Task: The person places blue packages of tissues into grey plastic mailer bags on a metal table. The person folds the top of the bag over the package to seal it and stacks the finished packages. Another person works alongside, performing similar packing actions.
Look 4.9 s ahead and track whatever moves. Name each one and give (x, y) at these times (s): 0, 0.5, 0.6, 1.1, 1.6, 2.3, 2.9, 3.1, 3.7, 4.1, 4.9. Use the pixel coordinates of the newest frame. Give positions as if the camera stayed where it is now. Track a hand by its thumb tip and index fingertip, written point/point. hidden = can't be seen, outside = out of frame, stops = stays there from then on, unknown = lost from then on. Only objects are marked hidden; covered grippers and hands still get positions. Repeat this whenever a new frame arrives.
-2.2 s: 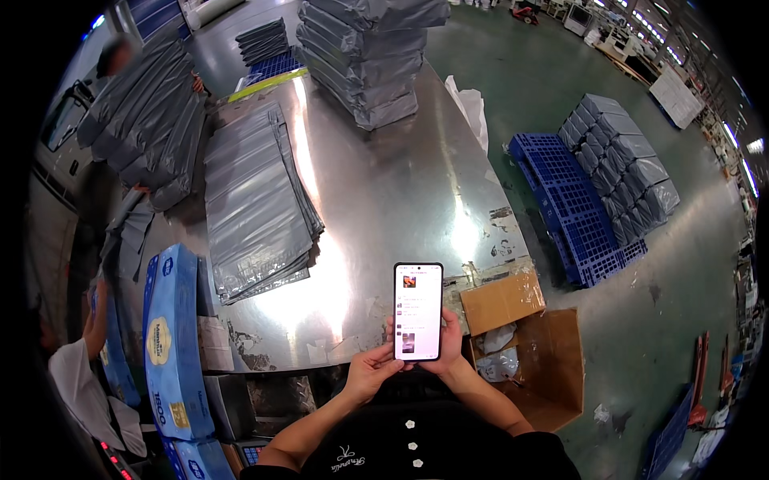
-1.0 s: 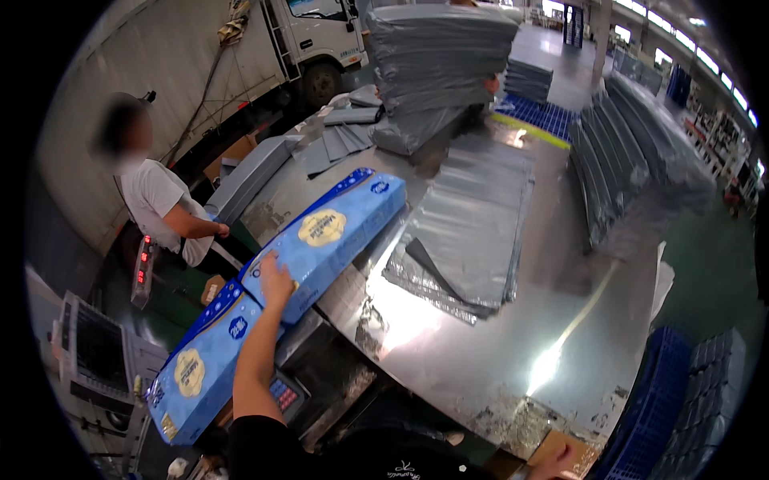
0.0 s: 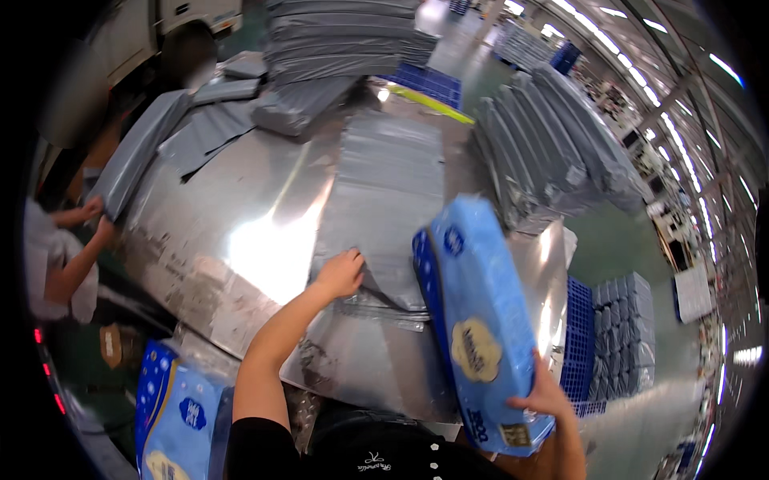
blue tissue package: (478, 326) (510, 356) (508, 362) (443, 368) (397, 290) (397, 290) hidden hidden hidden hidden hidden
grey plastic mailer bag: (382, 210) (380, 217) (375, 216) (385, 211) (392, 161) (384, 253) (408, 247) (404, 238) (405, 226) (390, 227) (402, 208)
left hand: (361, 275)/(360, 262) (341, 297)/(341, 279) (334, 287)/(337, 274) (370, 261)/(367, 254) (371, 199)/(374, 189) (324, 361)/(328, 348) (361, 363)/(360, 363) (375, 368)/(373, 372) (366, 357)/(369, 353) (356, 368)/(359, 365) (372, 358)/(367, 354)
right hand: (510, 401)/(537, 351) (520, 383)/(544, 343) (535, 388)/(547, 344) (483, 358)/(454, 344) (439, 274)/(445, 261) (433, 370)/(428, 369) (458, 365)/(468, 361) (411, 358)/(412, 354) (357, 358)/(360, 351) (475, 380)/(471, 381) (474, 366)/(459, 354)

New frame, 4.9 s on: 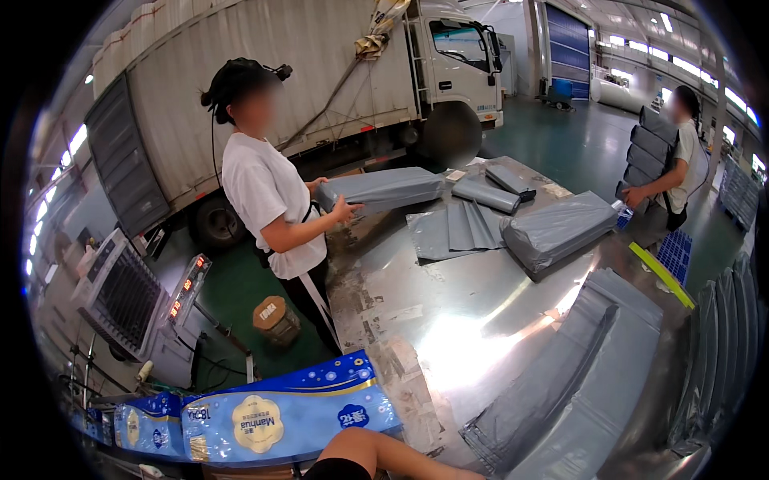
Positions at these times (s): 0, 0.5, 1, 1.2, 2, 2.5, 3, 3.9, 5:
blue tissue package: (148, 428) (148, 428) (148, 428) (148, 428) (148, 428) (258, 420) (360, 447) outside (540, 455)
grey plastic mailer bag: (595, 390) (603, 386) (605, 377) (609, 394) (670, 381) stops
grey plastic mailer bag: hidden hidden hidden hidden (578, 393) (578, 393) (578, 393) (582, 391) (601, 331)
left hand: outside outside (524, 463)/(527, 451) (538, 470)/(541, 458) (429, 347)/(430, 329) (237, 380)/(230, 377) (377, 448)/(342, 447) (523, 428)/(535, 420) (555, 362)/(558, 355)
right hand: outside outside outside outside (643, 450)/(661, 431) outside outside/(373, 472) unknown

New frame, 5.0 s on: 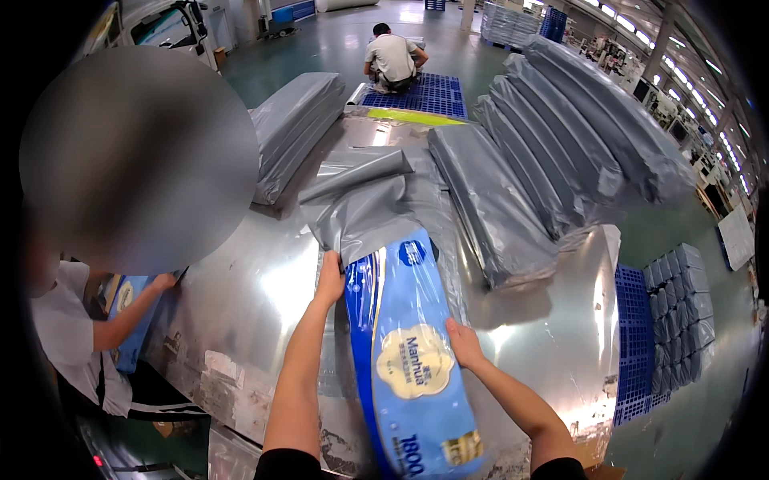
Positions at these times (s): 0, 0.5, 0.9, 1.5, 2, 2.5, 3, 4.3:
grey plastic mailer bag: (367, 210) (387, 253) (385, 322) (378, 327) (375, 302) (373, 295) (363, 311) (382, 293)
left hand: (342, 268)/(339, 261) (343, 364)/(342, 360) (370, 472)/(368, 465) (376, 441)/(370, 435) (369, 441)/(365, 437) (365, 443)/(367, 434) (357, 447)/(359, 438) (349, 444)/(355, 429)
right hand: (451, 318)/(452, 310) (451, 356)/(448, 352) (471, 435)/(470, 428) (437, 442)/(441, 435) (398, 435)/(399, 427) (360, 449)/(356, 442) (368, 459)/(365, 457) (474, 425)/(470, 414)

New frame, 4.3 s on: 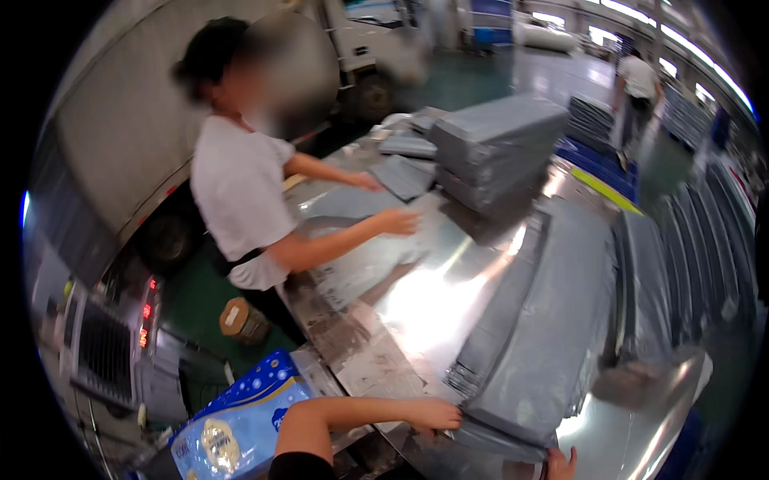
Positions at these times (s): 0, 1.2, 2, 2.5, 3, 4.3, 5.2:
blue tissue package: hidden hidden hidden hidden hidden (425, 372) (509, 397)
grey plastic mailer bag: (547, 324) (690, 304) (673, 272) (656, 247) stops
left hand: (439, 439)/(453, 429) (615, 345)/(612, 336) (644, 274)/(623, 283) (495, 390)/(494, 375) (342, 418)/(338, 411) (428, 368)/(396, 372) (483, 399)/(491, 369)
right hand: (545, 467)/(548, 456) (686, 373)/(688, 352) (675, 324)/(681, 338) (606, 403)/(624, 390) (556, 436)/(577, 428) (391, 424)/(407, 399) (518, 442)/(511, 426)

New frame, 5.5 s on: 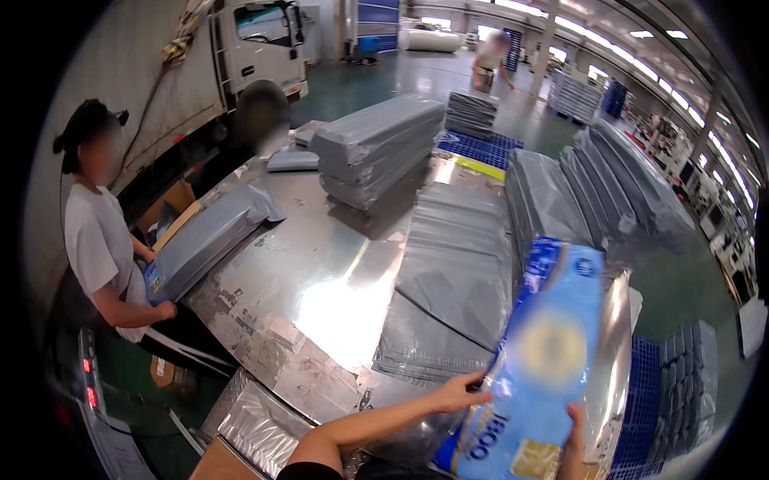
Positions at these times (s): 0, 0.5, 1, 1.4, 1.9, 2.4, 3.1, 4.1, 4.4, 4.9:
blue tissue package: (535, 366) (563, 352) (572, 396) (560, 418) (515, 414) (497, 411) (486, 332) (486, 332) (486, 332) hidden
grey plastic mailer bag: (447, 278) (463, 259) (469, 279) (467, 286) (465, 265) (468, 266) (471, 228) (475, 243) (472, 271) (481, 334)
left hand: (491, 392)/(492, 375) (431, 276)/(415, 281) (431, 372)/(432, 361) (436, 345)/(442, 331) (420, 345)/(428, 337) (417, 319)/(419, 316) (428, 264)/(427, 256) (424, 295)/(425, 292) (401, 373)/(403, 372) (399, 431)/(403, 430)
right hand: (570, 410)/(561, 405) (560, 457)/(605, 427) (572, 452)/(609, 422) (591, 459)/(587, 438) (558, 463)/(550, 438) (538, 446)/(527, 423) (518, 319)/(522, 309) (494, 305)/(493, 304) (503, 370)/(498, 367) (484, 440)/(483, 436)

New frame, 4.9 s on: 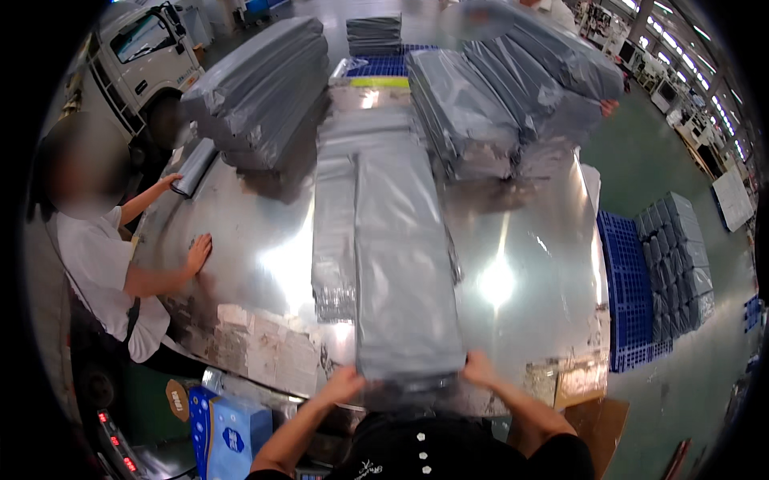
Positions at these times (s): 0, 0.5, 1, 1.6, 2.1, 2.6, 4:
grey plastic mailer bag: (402, 258) (407, 276) (401, 283) (404, 279) (405, 281) (382, 285) (372, 171)
left hand: (367, 380)/(372, 377) (377, 376)/(367, 375) (360, 381)/(361, 379) (349, 379)/(347, 372) (386, 359)/(398, 348) (363, 378)/(370, 353) (369, 298)/(369, 288)
right hand: (455, 365)/(455, 360) (426, 369)/(428, 361) (372, 378)/(372, 366) (574, 428)/(576, 424) (415, 380)/(411, 369) (433, 357)/(429, 348) (481, 279)/(475, 253)

